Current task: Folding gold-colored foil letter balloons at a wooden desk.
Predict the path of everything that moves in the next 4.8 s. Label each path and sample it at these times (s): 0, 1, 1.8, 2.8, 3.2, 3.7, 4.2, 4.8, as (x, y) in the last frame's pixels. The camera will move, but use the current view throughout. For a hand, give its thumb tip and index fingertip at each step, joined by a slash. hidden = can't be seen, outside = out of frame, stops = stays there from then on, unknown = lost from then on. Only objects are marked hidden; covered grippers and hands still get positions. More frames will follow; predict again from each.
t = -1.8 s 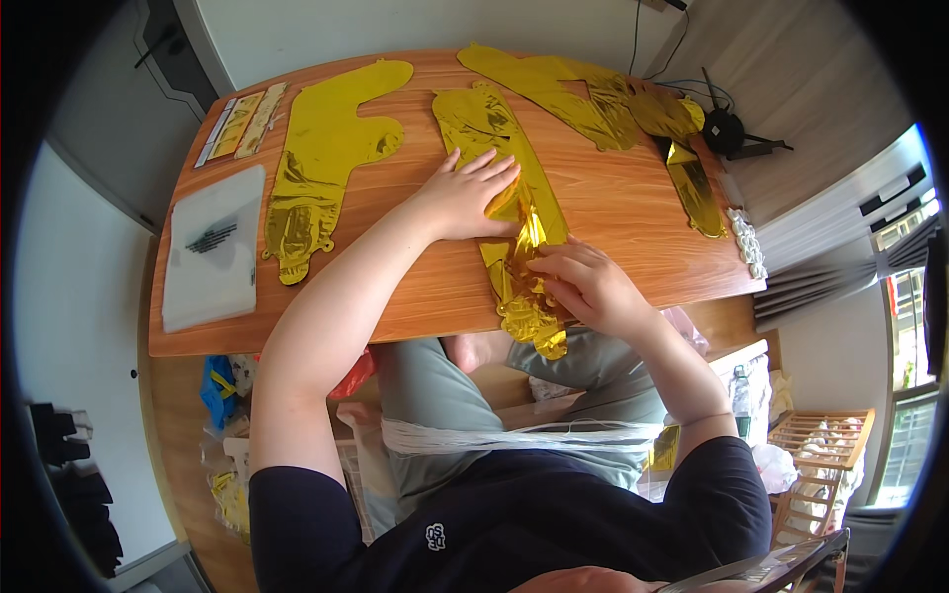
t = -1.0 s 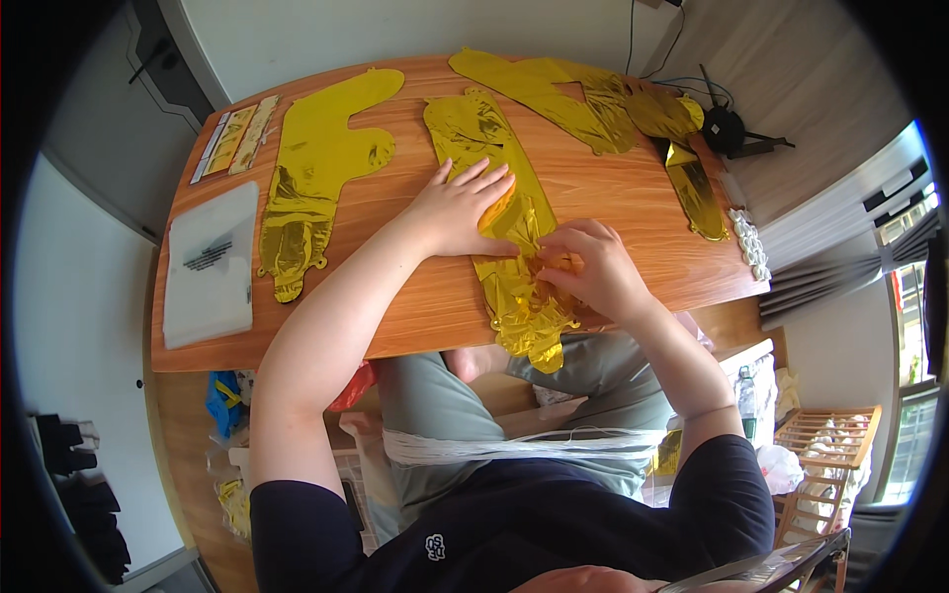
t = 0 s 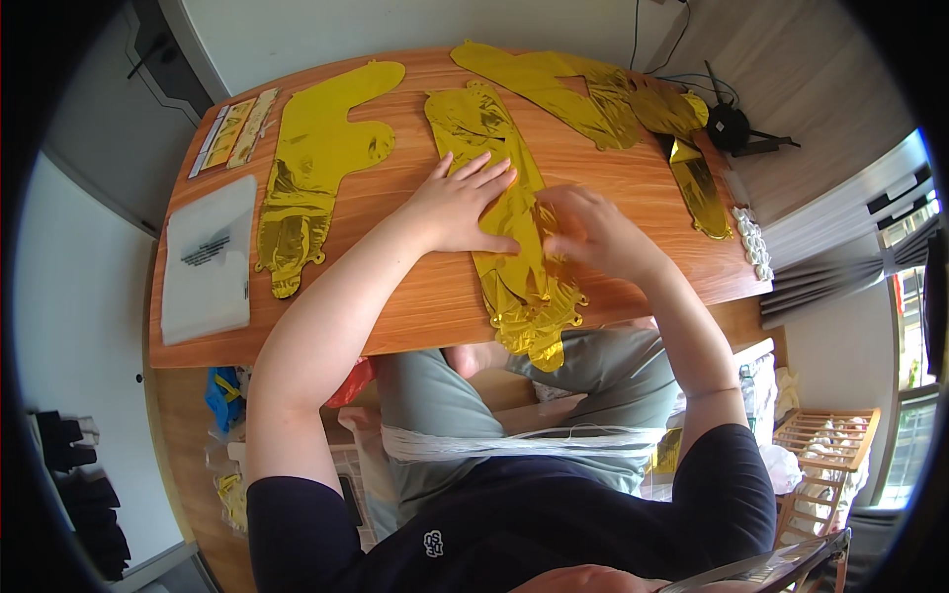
long gold foil letter balloon: (512, 213) (534, 254) (549, 277) (542, 273) (542, 277) (545, 278) (545, 278) (541, 264)
left hand: (511, 255)/(508, 169) (521, 293)/(537, 204) unknown
right hand: (548, 256)/(539, 200) (581, 292)/(576, 278) (576, 346)/(561, 329) (568, 348)/(557, 332) (572, 344)/(569, 327) (586, 333)/(588, 325) (578, 346)/(571, 330) (574, 333)/(556, 317)

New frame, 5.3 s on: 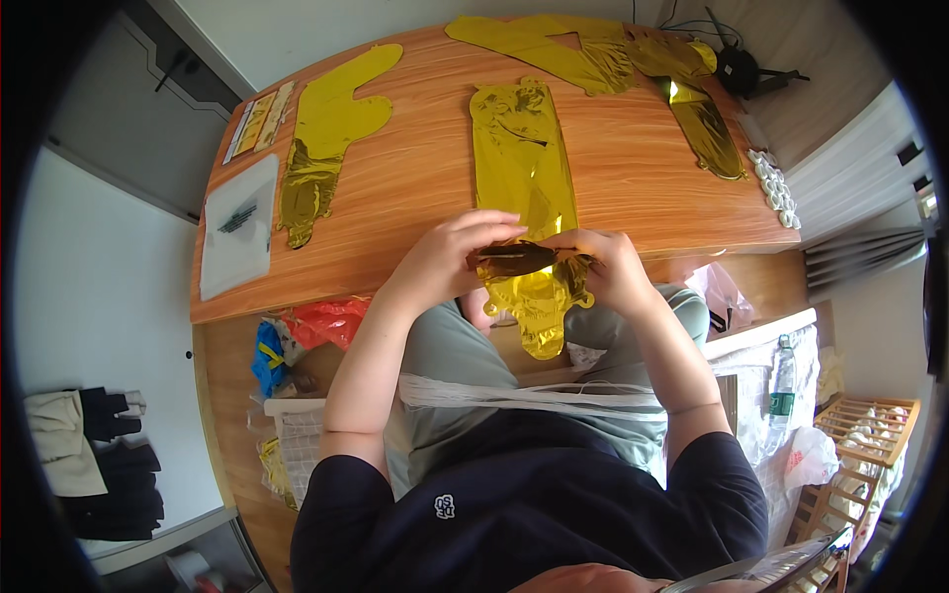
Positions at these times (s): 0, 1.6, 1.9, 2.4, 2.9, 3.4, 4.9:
long gold foil letter balloon: (526, 199) (517, 177) (518, 198) (514, 202) (513, 205) (513, 204) (508, 166)
left hand: (486, 265)/(517, 236) (514, 295)/(504, 249) (497, 283)/(496, 223) (485, 261)/(512, 235) (482, 268)/(509, 239) (479, 263)/(509, 242) (480, 241)/(467, 190)
right hand: (580, 265)/(546, 240) (542, 224)/(553, 222) (560, 299)/(550, 267) (543, 280)/(527, 257) (558, 278)/(534, 236) (547, 279)/(521, 243) (526, 209)/(535, 207)

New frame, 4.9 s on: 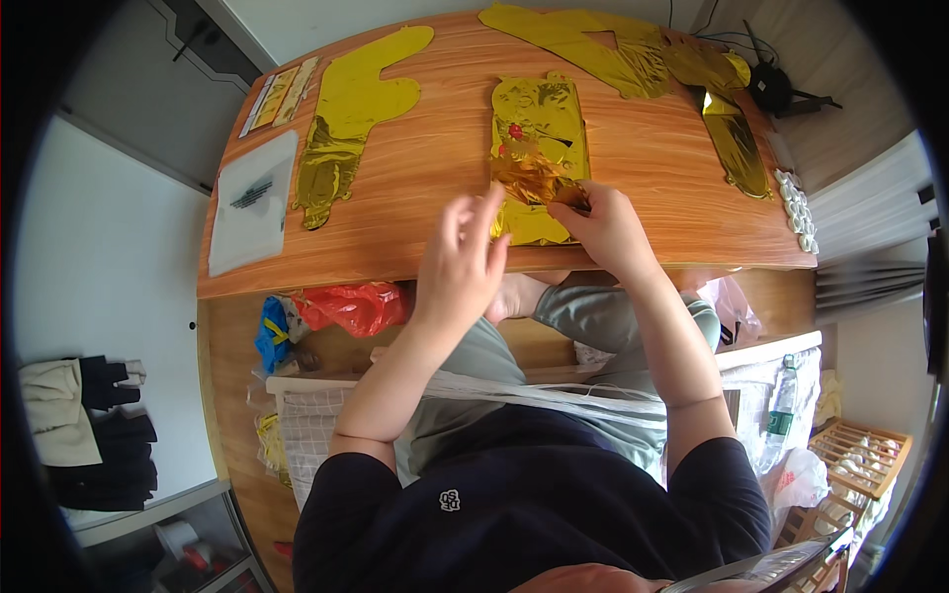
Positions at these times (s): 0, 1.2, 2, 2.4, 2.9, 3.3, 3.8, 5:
long gold foil letter balloon: (538, 163) (542, 166) (543, 167) (543, 166) (544, 166) (543, 166) (555, 180) (559, 203)
left hand: (504, 237)/(496, 185) (549, 294)/(542, 244) (558, 302)/(553, 248) (557, 300)/(552, 246) (556, 296)/(551, 248) (550, 296)/(553, 248) (527, 297)/(531, 260) (498, 257)/(539, 219)
right hand: (552, 208)/(561, 206) (590, 243)/(603, 219) (591, 270)/(587, 246) (601, 262)/(609, 246) (593, 248)/(606, 249) (602, 248)/(613, 231) (601, 286)/(589, 266) (615, 268)/(599, 210)

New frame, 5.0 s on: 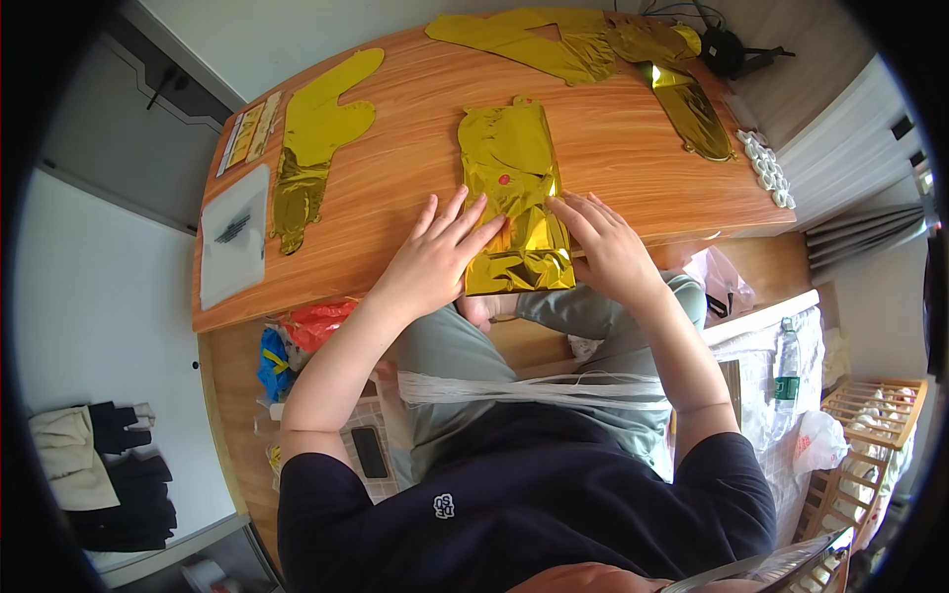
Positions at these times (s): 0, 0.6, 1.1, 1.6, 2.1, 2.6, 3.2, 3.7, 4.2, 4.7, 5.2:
long gold foil letter balloon: (515, 196) (516, 198) (499, 174) (495, 166) (496, 169) (497, 171) (497, 170) (494, 170) (507, 181) (504, 182) (509, 203)
left hand: (464, 257)/(498, 214) (466, 263)/(498, 214) (481, 221)/(474, 163) (525, 239)/(521, 172) (523, 242)/(525, 184) (523, 243)/(526, 186) unknown
right hand: (580, 252)/(554, 196) (565, 243)/(540, 187) (565, 269)/(528, 154) (569, 236)/(576, 227) (565, 246)/(576, 244) (575, 256)/(582, 245) (575, 255)/(571, 245) (575, 257)/(566, 243) (576, 276)/(569, 249) (561, 250)/(546, 186) (573, 249)/(544, 204)

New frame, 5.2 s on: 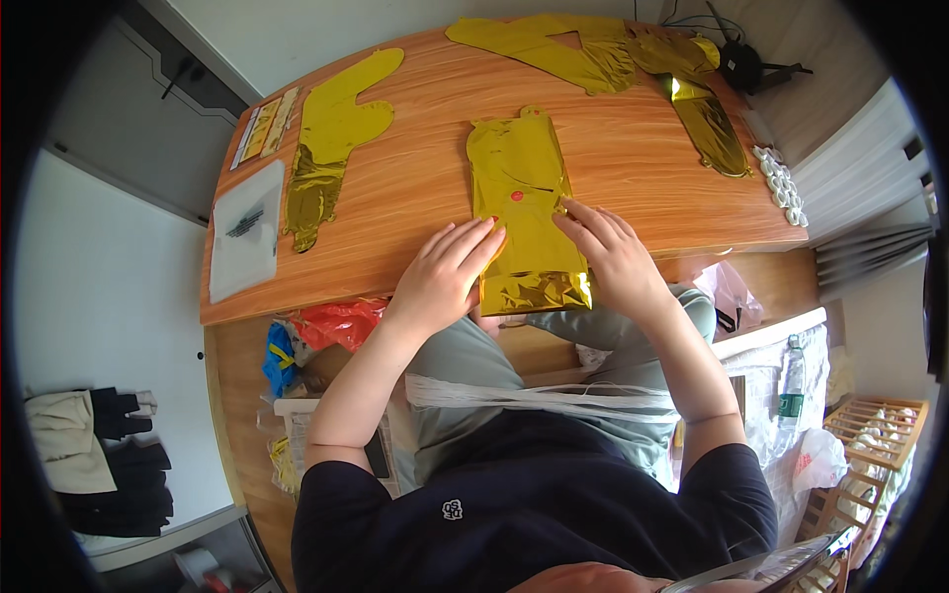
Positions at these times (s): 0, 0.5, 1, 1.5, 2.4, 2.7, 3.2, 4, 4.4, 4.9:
long gold foil letter balloon: (526, 212) (526, 216) (525, 205) (525, 207) (521, 176) (520, 182) (520, 178) (522, 182) (524, 182) (517, 174)
left hand: (477, 275)/(501, 233) (469, 274)/(500, 239) (479, 269)/(496, 241) (479, 263)/(496, 238) (493, 226)/(464, 162) (491, 221)/(464, 161) (530, 278)/(524, 224) (541, 288)/(532, 226) (539, 290)/(536, 229) (544, 288)/(526, 226)
right hand: (588, 260)/(562, 215) (578, 260)/(555, 226) (580, 258)/(554, 237) (572, 251)/(559, 227) (563, 195)/(578, 145) (559, 197)/(568, 149) (561, 197)/(567, 150) (575, 259)/(573, 235) (568, 254)/(567, 227) (516, 195)/(524, 153)

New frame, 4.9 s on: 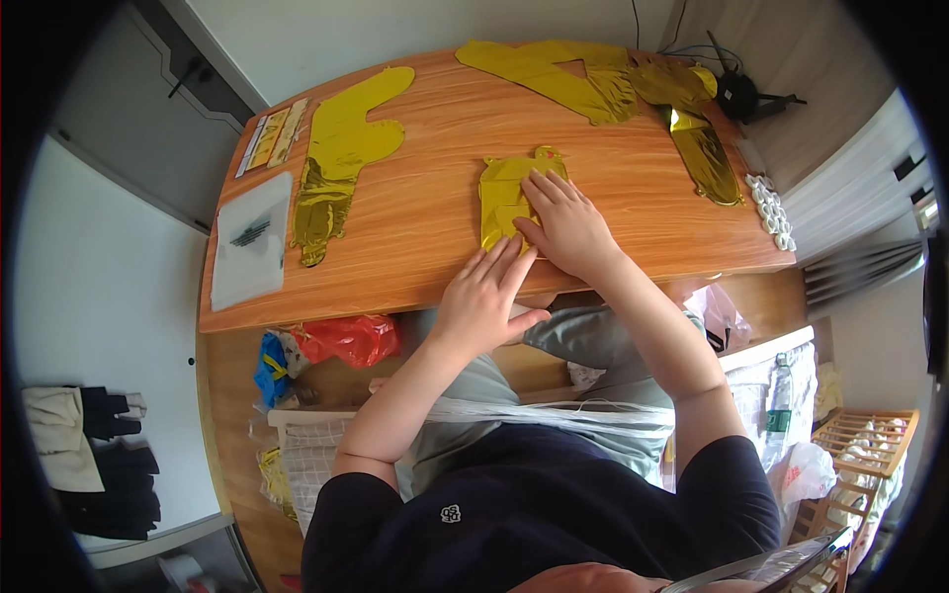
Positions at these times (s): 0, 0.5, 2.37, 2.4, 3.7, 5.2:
left hand: (546, 310)/(532, 250) (513, 290)/(502, 260) (462, 204)/(469, 187) (462, 203)/(469, 187) (461, 208)/(472, 189) (469, 196)/(473, 168)

